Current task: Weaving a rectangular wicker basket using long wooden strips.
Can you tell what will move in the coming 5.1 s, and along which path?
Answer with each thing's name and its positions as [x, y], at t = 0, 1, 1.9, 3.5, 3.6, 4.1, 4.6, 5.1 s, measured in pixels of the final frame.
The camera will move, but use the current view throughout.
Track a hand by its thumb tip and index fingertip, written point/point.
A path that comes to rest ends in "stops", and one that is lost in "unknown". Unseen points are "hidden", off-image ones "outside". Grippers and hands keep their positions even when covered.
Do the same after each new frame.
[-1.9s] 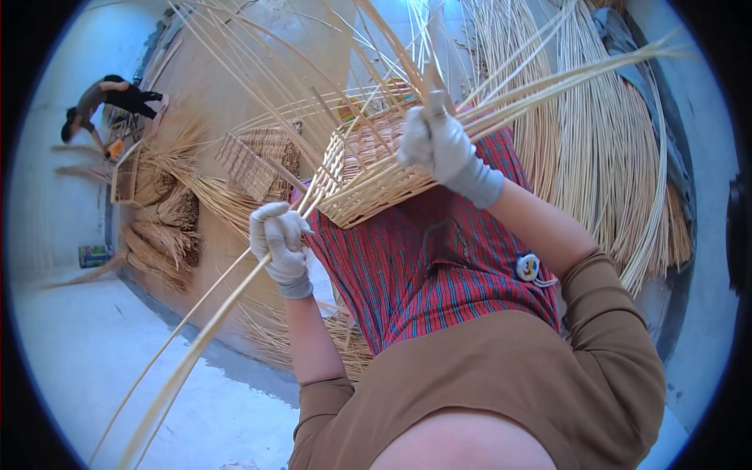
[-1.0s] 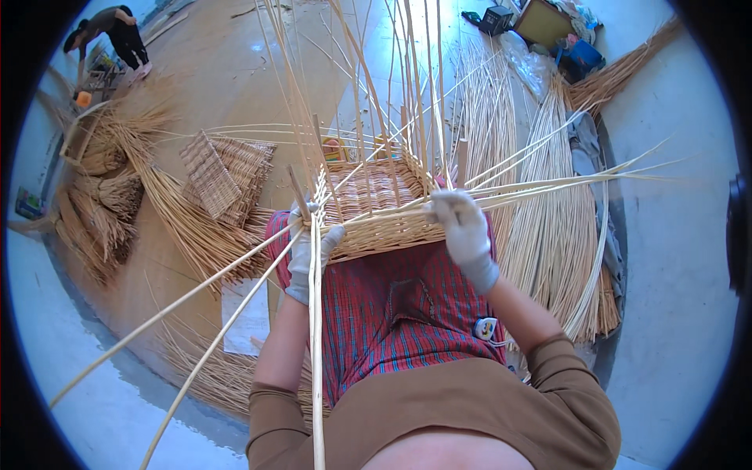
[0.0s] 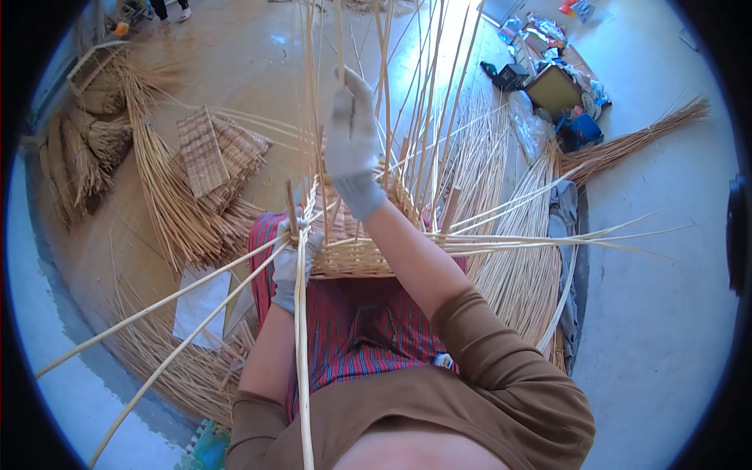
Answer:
partly woven rectangular wicker basket: [364, 228] [380, 229] [378, 231] [388, 239] [396, 241] [374, 237] [382, 234] [375, 236]
left hand: [321, 237]/[305, 223] [362, 226]/[362, 232] [369, 235]/[362, 235] [430, 249]/[420, 225] [436, 248]/[430, 216] [435, 250]/[439, 205] [349, 208]/[356, 209] [382, 242]/[381, 234]
right hand: [335, 102]/[351, 76] [409, 144]/[410, 122] [497, 233]/[477, 242] [517, 211]/[516, 206] [518, 209]/[517, 205] [477, 245]/[490, 224] [417, 238]/[438, 220] [431, 212]/[445, 206]

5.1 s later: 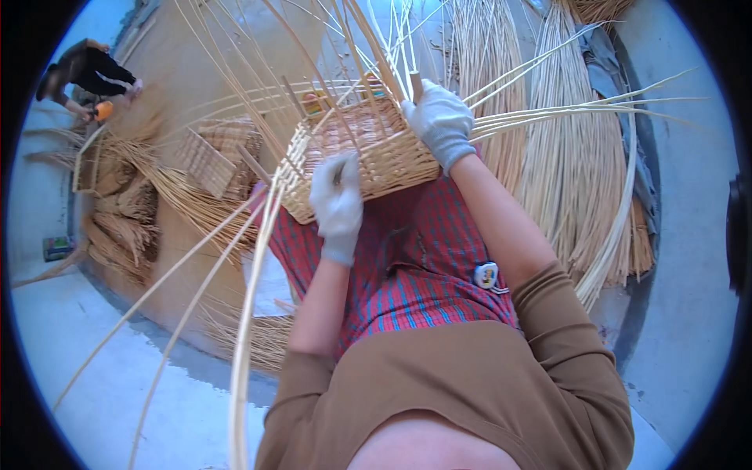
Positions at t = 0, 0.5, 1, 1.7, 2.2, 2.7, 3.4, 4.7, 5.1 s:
partly woven rectangular wicker basket: [358, 156] [357, 155] [345, 153] [337, 151] [349, 153] [355, 153] [352, 155] [343, 157] [342, 157]
left hand: [354, 162]/[351, 155] [271, 237]/[256, 224] [290, 245]/[273, 222] [315, 200]/[300, 181] [321, 163]/[322, 173] [295, 154]/[287, 152] [373, 135]/[363, 143] [258, 196]/[260, 171] [312, 191]/[286, 179]
right hand: [407, 105]/[424, 91] [266, 313]/[251, 307] [317, 334]/[297, 336] [398, 128]/[397, 120] [311, 96]/[306, 69] [418, 118]/[414, 114] [458, 103]/[460, 91] [376, 123]/[354, 134] [373, 147]/[371, 136]

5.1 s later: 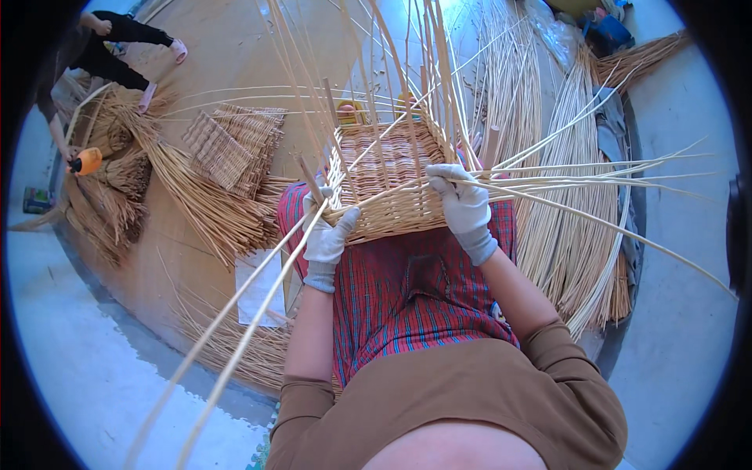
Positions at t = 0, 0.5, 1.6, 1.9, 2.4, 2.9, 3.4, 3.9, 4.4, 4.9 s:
left hand: [358, 210]/[328, 192] [345, 197]/[327, 193] [393, 175]/[382, 172] [379, 151]/[362, 149] [447, 160]/[444, 170] [337, 226]/[315, 200] [328, 224]/[309, 201] [330, 224]/[308, 208] [358, 193]/[347, 179] [365, 180]/[359, 187]
right hand: [431, 180]/[432, 170] [317, 111]/[306, 64] [493, 153]/[498, 138] [483, 169]/[483, 163] [492, 124]/[507, 114] [318, 136]/[371, 131] [302, 121]/[302, 118] [324, 148]/[313, 147] [423, 178]/[420, 175] [440, 157]/[440, 143]

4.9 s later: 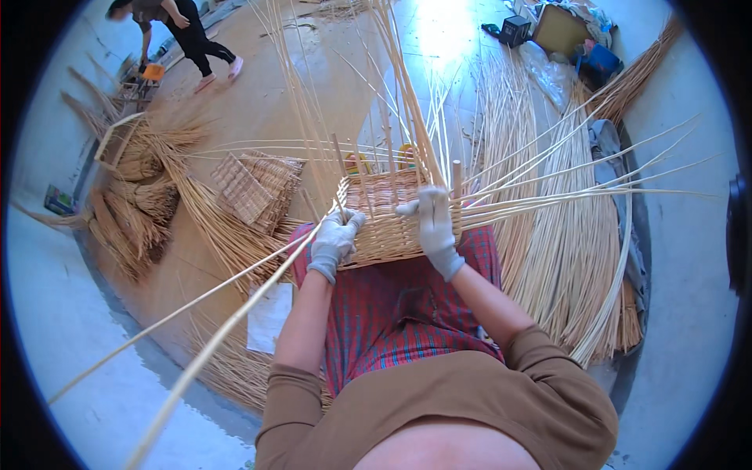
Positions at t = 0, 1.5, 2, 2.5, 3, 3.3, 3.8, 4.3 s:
left hand: [363, 216]/[358, 223] [431, 210]/[430, 205] [260, 260]/[288, 244] [307, 207]/[303, 191] [348, 238]/[329, 230] [349, 234]/[334, 230] [336, 234]/[323, 224] [380, 209]/[381, 218]
right hand: [419, 191]/[419, 179] [472, 196]/[473, 196] [354, 288]/[342, 275] [330, 346]/[335, 336] [411, 209]/[412, 200] [389, 241]/[388, 232] [420, 205]/[419, 190] [387, 160]/[380, 129]

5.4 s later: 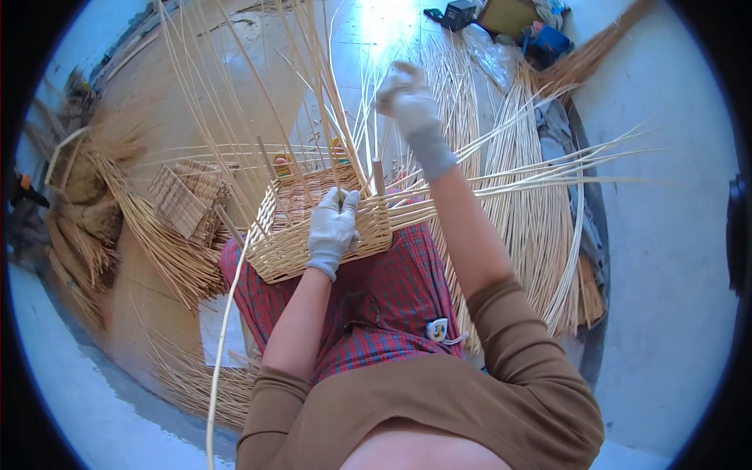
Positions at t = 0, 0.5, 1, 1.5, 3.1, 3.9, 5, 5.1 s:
partly woven rectangular wicker basket: [317, 223] [315, 223] [320, 221] [310, 223] [311, 216] [319, 221] [374, 219] [378, 216]
left hand: [357, 195]/[355, 205] [382, 224]/[367, 174] [303, 183]/[304, 184] [254, 259]/[238, 251] [289, 213]/[288, 219] [337, 194]/[338, 212] [363, 305]/[350, 239] [383, 319]/[377, 259]
right hand: [391, 80]/[391, 60] [450, 150]/[446, 137] [362, 200]/[383, 184] [312, 224]/[333, 181] [260, 144]/[243, 107] [337, 129]/[334, 106] [445, 164]/[448, 168] [461, 172]/[458, 176]

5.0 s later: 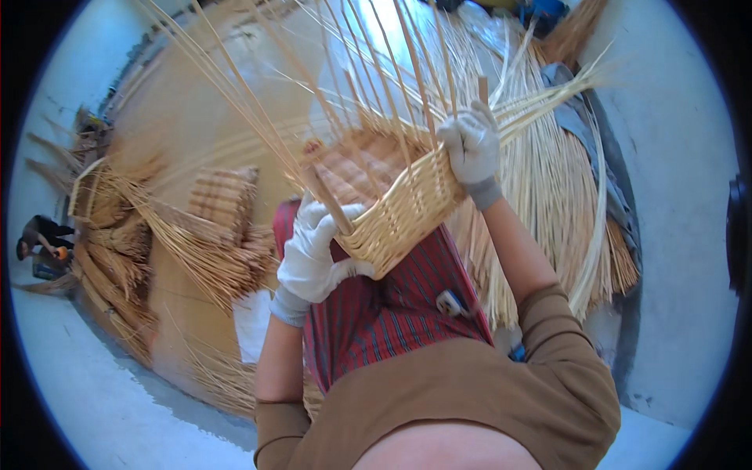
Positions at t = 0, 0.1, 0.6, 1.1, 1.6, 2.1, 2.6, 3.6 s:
partly woven rectangular wicker basket: [378, 188] [382, 185] [382, 199] [371, 153] [362, 158] [386, 157] [374, 168] [307, 223]
left hand: [376, 274]/[356, 209] [397, 287]/[384, 226] [465, 251]/[466, 209] [275, 176]/[243, 158] [272, 164]/[253, 158] [253, 167]/[256, 165] [255, 204]/[258, 200] [445, 260]/[480, 232]
right hand: [442, 128]/[447, 133] [460, 135]/[459, 139] [492, 209]/[473, 186] [456, 100]/[442, 107] [451, 115]/[437, 121] [514, 91]/[474, 96] [476, 98]/[452, 104] [423, 109]/[403, 111]

